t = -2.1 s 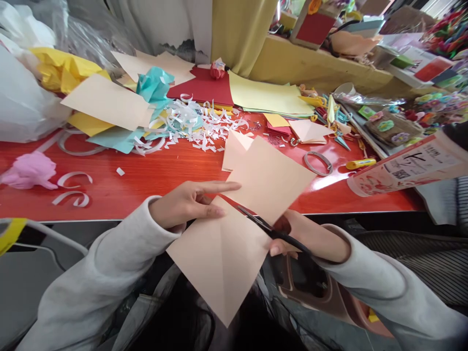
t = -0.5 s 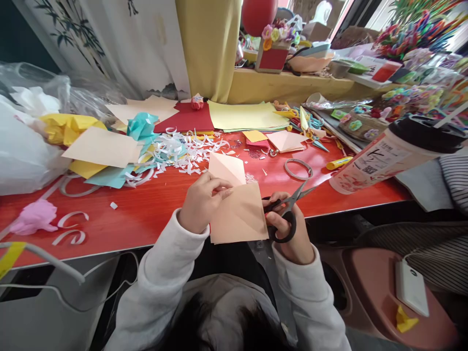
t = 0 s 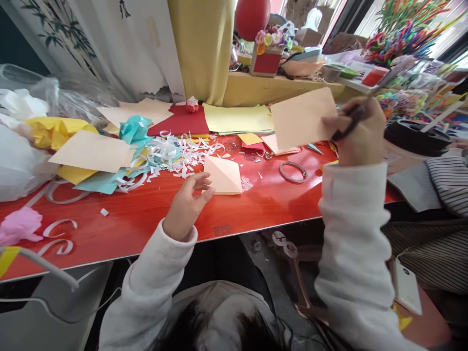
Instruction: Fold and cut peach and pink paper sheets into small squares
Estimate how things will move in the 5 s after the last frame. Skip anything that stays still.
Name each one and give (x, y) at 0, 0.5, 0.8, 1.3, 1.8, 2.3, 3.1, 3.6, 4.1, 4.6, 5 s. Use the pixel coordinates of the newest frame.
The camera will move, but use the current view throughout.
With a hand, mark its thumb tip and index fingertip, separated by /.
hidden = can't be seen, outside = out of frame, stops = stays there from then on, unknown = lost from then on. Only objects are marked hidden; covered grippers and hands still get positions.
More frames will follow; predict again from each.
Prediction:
black-handled scissors: (363, 103) (296, 131) (297, 123) (260, 197) (291, 192) (308, 207) (272, 244) (273, 247) (272, 251) stops
creased peach paper sheet: (304, 118) (281, 141) stops
creased peach paper sheet: (223, 175) (224, 175) (227, 180) (233, 186) (245, 199) (218, 208) (215, 212) (224, 217) stops
left hand: (217, 189)/(212, 175) (222, 191)/(212, 162) (213, 184)/(213, 159) (211, 177)/(216, 166) (234, 207)/(226, 167) (208, 219)/(211, 192) (199, 227)/(206, 194) (206, 232)/(215, 200) stops
right hand: (327, 112)/(332, 110) (289, 132)/(292, 131) (294, 126)/(302, 120) (240, 204)/(258, 183) (265, 179)/(280, 190) (293, 220)/(281, 202) (264, 269)/(256, 255) (259, 271)/(258, 259) (258, 275)/(260, 263) stops

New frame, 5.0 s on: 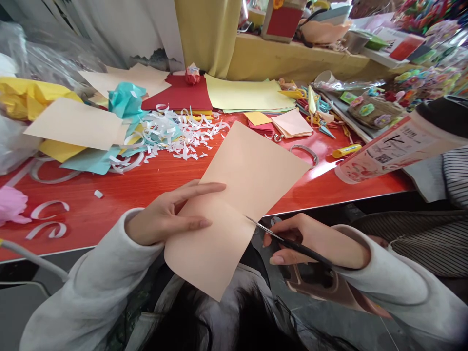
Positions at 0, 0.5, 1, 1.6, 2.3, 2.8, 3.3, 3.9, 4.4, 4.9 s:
black-handled scissors: (283, 240) (282, 239) (280, 240) (277, 240) (273, 239) (271, 238) (266, 236) (264, 236) (263, 235) (257, 234)
creased peach paper sheet: (233, 206) (233, 205) (234, 207) (237, 209) (239, 213) (240, 217) (243, 220) (244, 224) (241, 225) (239, 232)
left hand: (212, 221)/(223, 186) (210, 221)/(223, 186) (210, 223)/(223, 188) (213, 224)/(226, 190) (215, 226)/(230, 192) (217, 229)/(234, 196) (221, 235)/(241, 201) (225, 237)/(245, 205) (224, 223)/(239, 203) (225, 229)/(241, 207)
right hand: (270, 266)/(270, 253) (269, 265)/(280, 259) (268, 263)/(267, 256) (263, 263)/(274, 259) (257, 258)/(273, 256) (255, 258)/(262, 256) (252, 256)/(247, 245) (247, 254)/(235, 233) (247, 252)/(235, 225) (244, 252)/(233, 234)

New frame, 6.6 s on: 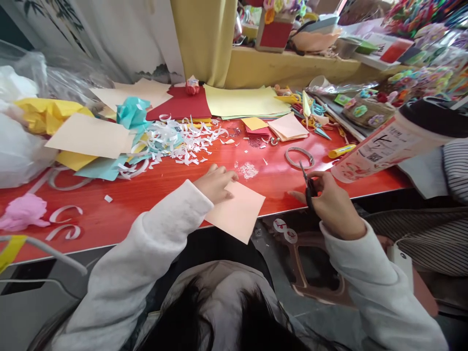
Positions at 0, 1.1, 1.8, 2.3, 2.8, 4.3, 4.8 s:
black-handled scissors: (309, 188) (279, 183) stops
stack of peach paper squares: (289, 129) (289, 129) (286, 106) (282, 74) (220, 131) (226, 122) (222, 132)
left hand: (232, 196)/(236, 183) (219, 139)/(217, 134) (223, 146)/(221, 140) (227, 130)/(216, 112) (216, 138)/(203, 124) (205, 116)/(209, 115) (215, 141)/(209, 126)

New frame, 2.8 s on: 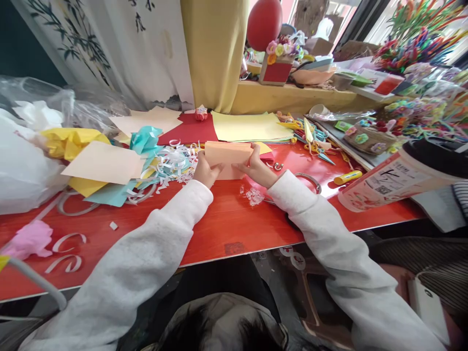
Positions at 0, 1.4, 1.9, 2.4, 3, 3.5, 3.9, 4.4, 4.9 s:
stack of peach paper squares: (229, 160) (235, 153) (230, 160) (233, 155) (232, 154) (230, 160) (234, 153) (290, 107) (295, 149)
pale yellow paper sheets: (250, 127) (250, 127) (250, 127) (250, 127) (250, 127) (250, 127) (250, 127) (250, 127) (257, 119)
left hand: (224, 164)/(212, 151) (214, 146)/(218, 144) (223, 166)/(217, 153) (221, 160)/(219, 155) (223, 157)/(215, 143) (224, 167)/(220, 154) (225, 159)/(217, 156) (247, 139)/(243, 134) (242, 122)/(239, 121)
right hand: (231, 163)/(242, 143) (244, 155)/(242, 148) (235, 167)/(239, 151) (243, 154)/(240, 151) (242, 154)/(240, 145) (239, 159)/(240, 154) (239, 162)/(236, 161) (291, 120)/(286, 119) (299, 147)/(304, 142)

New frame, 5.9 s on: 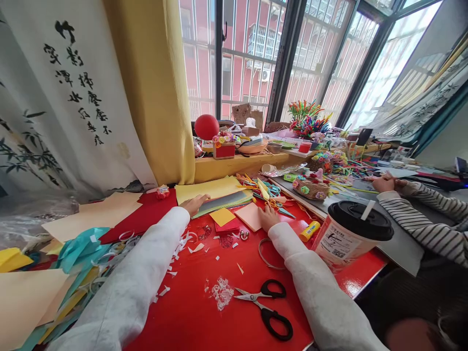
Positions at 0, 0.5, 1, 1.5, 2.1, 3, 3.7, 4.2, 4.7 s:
pink paper sheet: hidden hidden (220, 199) (220, 199) (222, 194) (219, 188) (214, 194) hidden hidden
pale yellow paper sheets: (210, 189) (212, 190) (210, 189) (209, 187) (202, 188) (195, 188) (197, 188) (211, 192) (215, 189)
left hand: (206, 206)/(207, 200) (205, 202)/(204, 198) (204, 200)/(204, 195) (204, 206)/(205, 199) (202, 206)/(202, 199) (198, 202)/(197, 198) (199, 198)/(198, 196) (197, 199)/(203, 194) (203, 205)/(204, 200)

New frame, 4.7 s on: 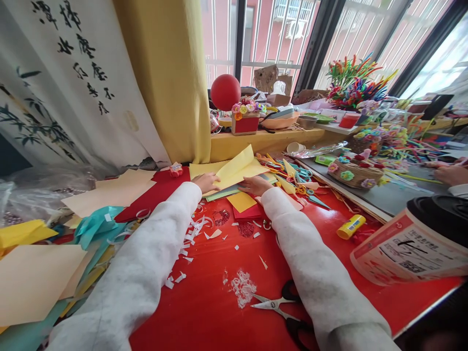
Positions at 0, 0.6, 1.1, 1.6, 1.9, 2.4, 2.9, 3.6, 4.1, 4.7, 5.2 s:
pink paper sheet: hidden hidden (226, 186) (232, 179) (234, 180) (238, 167) (312, 106) (272, 100) (224, 163) (223, 177) (217, 177)
pale yellow paper sheets: (232, 170) (228, 173) (226, 170) (230, 161) (230, 163) (229, 154) (215, 174) (240, 185) stops
left hand: (219, 187)/(219, 182) (217, 189)/(216, 186) (218, 188)/(217, 184) (213, 180)/(211, 177) (215, 180)/(215, 173) (203, 177)/(213, 156) (220, 191)/(220, 186) (220, 142)/(236, 153) (207, 164)/(207, 162) (223, 184)/(223, 177) (231, 189)/(231, 184)

